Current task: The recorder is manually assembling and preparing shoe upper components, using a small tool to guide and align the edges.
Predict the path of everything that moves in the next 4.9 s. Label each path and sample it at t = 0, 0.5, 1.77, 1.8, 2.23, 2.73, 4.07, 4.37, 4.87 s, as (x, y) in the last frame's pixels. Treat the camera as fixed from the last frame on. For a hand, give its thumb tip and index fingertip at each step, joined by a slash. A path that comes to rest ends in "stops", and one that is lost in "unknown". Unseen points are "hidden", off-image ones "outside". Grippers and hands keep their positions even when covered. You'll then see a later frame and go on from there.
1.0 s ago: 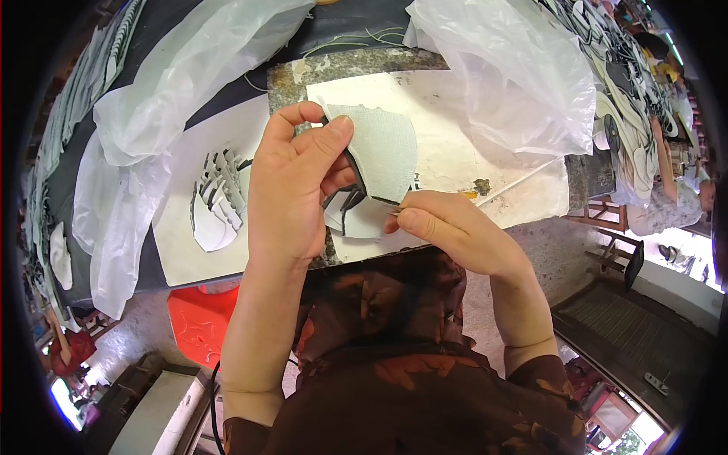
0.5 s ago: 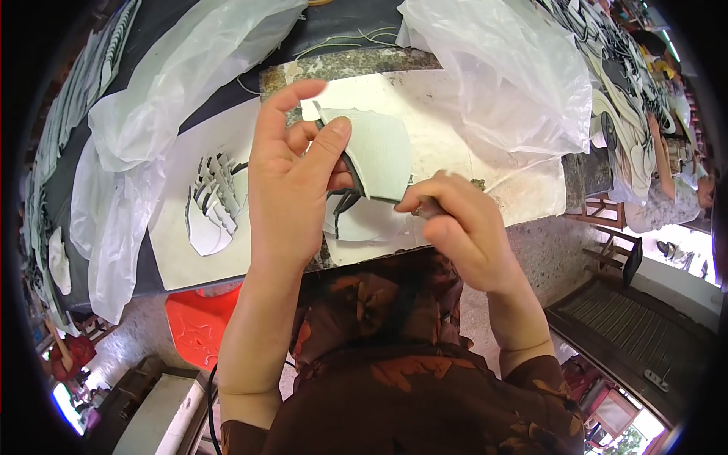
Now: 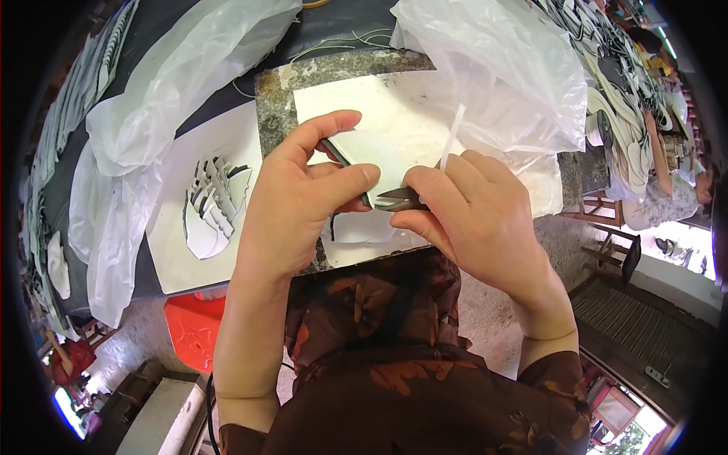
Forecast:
pale shoe upper piece with black trim: (370, 159) (372, 162) (374, 157) (373, 157) (244, 206) (209, 227) stops
small dark thread snips: (402, 199) hidden (397, 218) (398, 216) (448, 218) (425, 230) hidden (421, 276) (408, 268)
thin white tape strip: (450, 139) hidden (438, 178) (441, 176) (469, 165) (489, 193) hidden (432, 232) (417, 223)
left hand: (373, 169)/(356, 126) (381, 175)/(361, 128) (380, 174)/(361, 117) (379, 174)/(359, 116) (245, 229)/(210, 159) (214, 246)/(177, 176) (283, 347)/(280, 343) (315, 386)/(317, 371) (326, 396)/(330, 391)

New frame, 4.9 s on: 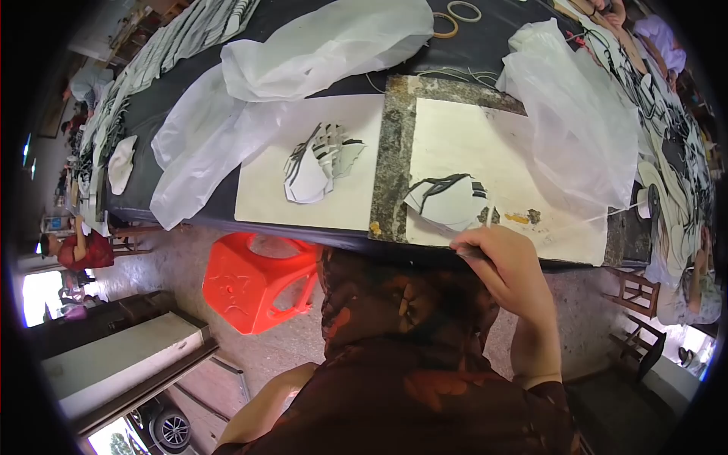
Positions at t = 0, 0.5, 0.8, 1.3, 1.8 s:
small dark thread snips: (472, 253) (431, 297) (430, 306) (459, 278) (486, 247)
thin white tape strip: (489, 218) (447, 249) (438, 258) (439, 266) (444, 256)
left hand: (329, 380)/(336, 377) (425, 280)/(439, 256) (444, 280)/(446, 274) (430, 264)/(428, 264) (431, 261)/(429, 253)
right hand: (466, 257)/(461, 241) (440, 296)/(435, 287) (437, 307)/(433, 296) (439, 289)/(438, 274) (451, 258)/(453, 255)

